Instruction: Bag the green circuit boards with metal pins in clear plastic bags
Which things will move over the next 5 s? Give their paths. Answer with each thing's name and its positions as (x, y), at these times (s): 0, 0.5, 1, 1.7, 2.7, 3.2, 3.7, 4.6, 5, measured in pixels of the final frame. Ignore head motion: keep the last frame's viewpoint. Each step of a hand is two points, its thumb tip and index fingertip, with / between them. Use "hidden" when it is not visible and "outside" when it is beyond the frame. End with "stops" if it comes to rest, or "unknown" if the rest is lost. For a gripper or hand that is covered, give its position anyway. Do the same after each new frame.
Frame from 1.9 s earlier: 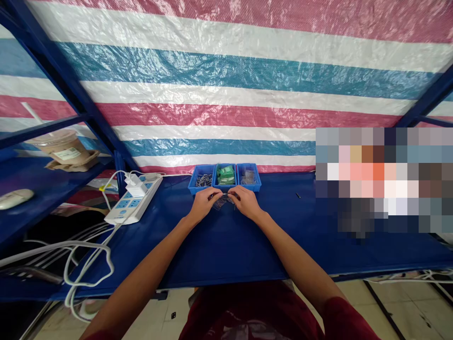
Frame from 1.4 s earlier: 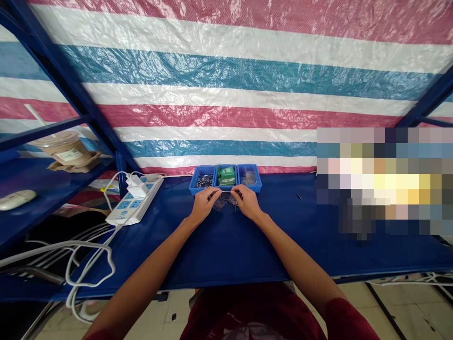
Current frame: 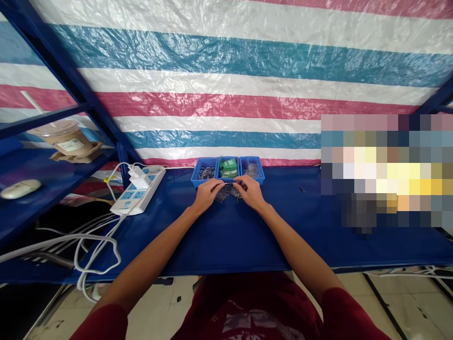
small metal pin component: (229, 183) (229, 184) (229, 182) (228, 183) (231, 182) (226, 187) (227, 183) (202, 173) (205, 173)
left hand: (224, 184)/(225, 185) (225, 185)/(226, 186) (224, 184)/(225, 185) (224, 186)/(225, 184) (225, 184)/(228, 182) (225, 183)/(225, 178) (225, 184)/(225, 182) (203, 170)/(206, 177) (205, 172)/(208, 178)

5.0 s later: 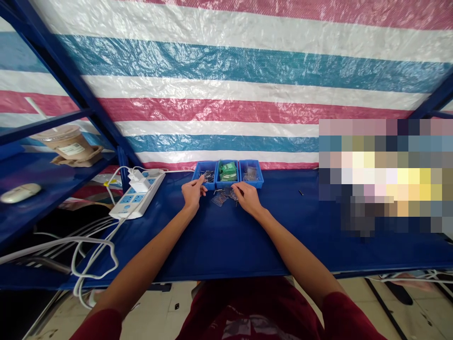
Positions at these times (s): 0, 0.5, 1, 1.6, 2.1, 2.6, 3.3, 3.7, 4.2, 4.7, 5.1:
left hand: (205, 176)/(207, 182) (206, 176)/(208, 183) (208, 176)/(208, 186) (208, 177)/(210, 183) (211, 180)/(212, 180) (225, 198)/(223, 197) (224, 196)/(224, 198) (223, 193)/(224, 194) (226, 193)/(227, 188) (222, 189)/(224, 188) (223, 188)/(223, 188)
right hand: (234, 186)/(230, 190) (233, 187)/(230, 190) (234, 187)/(230, 190) (233, 187)/(230, 191) (237, 184)/(235, 189) (239, 202)/(232, 201) (236, 203)/(234, 207) (233, 188)/(231, 189) (236, 183)/(236, 186) (235, 185)/(235, 188) (234, 185)/(232, 188)

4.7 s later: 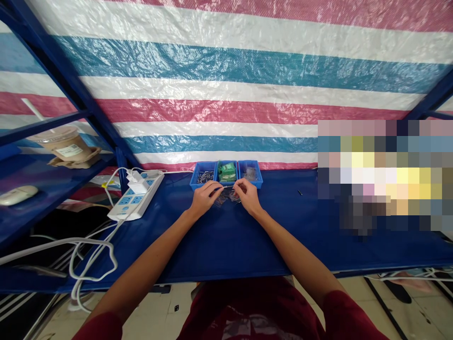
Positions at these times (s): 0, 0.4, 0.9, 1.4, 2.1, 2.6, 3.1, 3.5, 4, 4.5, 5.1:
small metal pin component: (228, 187) (227, 185) (228, 188) (225, 188) (225, 187) (227, 186) (225, 189) (225, 190) (227, 189) (226, 188) (219, 183)
right hand: (234, 186)/(234, 188) (233, 186)/(231, 188) (232, 185)/(232, 191) (231, 187)/(230, 190) (229, 186)/(228, 195) (233, 185)/(230, 189) (228, 190)/(226, 190) (229, 190)/(229, 195) (230, 187)/(233, 197) (228, 187)/(229, 198) (229, 200)/(234, 201)

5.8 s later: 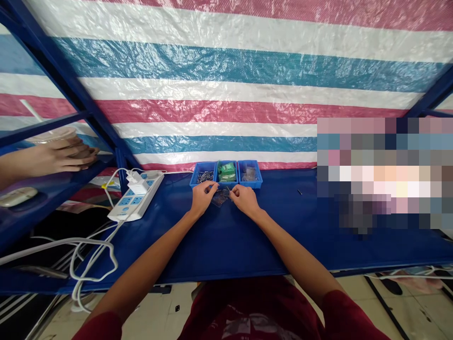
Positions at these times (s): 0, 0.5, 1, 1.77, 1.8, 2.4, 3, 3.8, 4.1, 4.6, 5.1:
small metal pin component: (218, 184) (226, 188) (226, 184) (227, 187) (227, 187) (224, 187) hidden hidden hidden hidden hidden
small metal pin component: hidden hidden hidden hidden hidden hidden hidden hidden (214, 194) (215, 195) (224, 190)
left hand: (217, 184)/(218, 187) (225, 188)/(225, 190) (222, 186)/(223, 187) (224, 189)/(223, 187) (224, 189)/(223, 189) (222, 187)/(222, 186) (208, 178)/(208, 172) (214, 194)/(211, 195) (212, 195)/(210, 196) (211, 196)/(209, 196) (220, 191)/(222, 192)
right hand: (231, 193)/(232, 196) (228, 191)/(228, 192) (232, 186)/(230, 184) (230, 188)/(228, 192) (230, 187)/(229, 192) (228, 189)/(226, 194) (231, 189)/(228, 194) (232, 190)/(230, 195) (232, 191)/(229, 196) (232, 191)/(230, 196) (230, 189)/(227, 191)

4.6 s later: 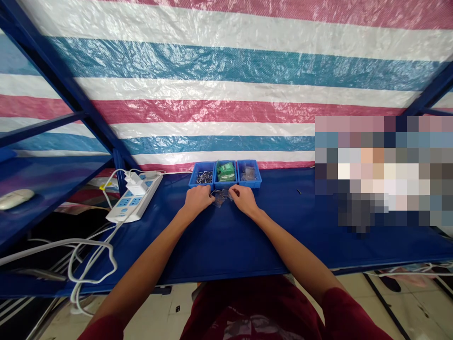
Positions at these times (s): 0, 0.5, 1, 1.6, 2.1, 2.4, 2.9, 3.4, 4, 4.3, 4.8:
small metal pin component: (214, 195) (223, 190) (224, 187) (226, 186) (226, 183) (220, 186) (224, 190) (225, 184) stops
left hand: (210, 196)/(208, 196) (219, 191)/(221, 192) (219, 187)/(221, 188) (223, 189)/(222, 186) (221, 187)/(223, 184) (219, 184)/(218, 185) (223, 188)/(221, 184) (220, 184)/(222, 184) (222, 187)/(222, 187) stops
right hand: (231, 191)/(229, 196) (230, 189)/(226, 191) (229, 188)/(227, 189) (231, 186)/(229, 190) (234, 183)/(231, 186) (234, 185)/(230, 187) (226, 191)/(225, 193) (230, 185)/(229, 192) (233, 183)/(229, 189) (227, 190)/(225, 189) (229, 186)/(228, 194)

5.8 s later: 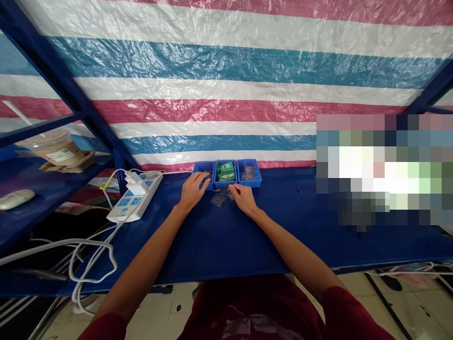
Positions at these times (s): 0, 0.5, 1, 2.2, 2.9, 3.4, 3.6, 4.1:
left hand: (210, 181)/(211, 175) (220, 198)/(218, 196) (219, 193)/(218, 194) (220, 184)/(220, 178) (218, 182)/(221, 179) (222, 195)/(219, 194) (223, 206)/(221, 199) (223, 189)/(223, 191)
right hand: (230, 186)/(228, 194) (231, 186)/(230, 194) (230, 186)/(228, 192) (227, 190)/(224, 191) (227, 190)/(224, 191) (244, 176)/(252, 165) (239, 181)/(237, 174) (230, 186)/(228, 183)

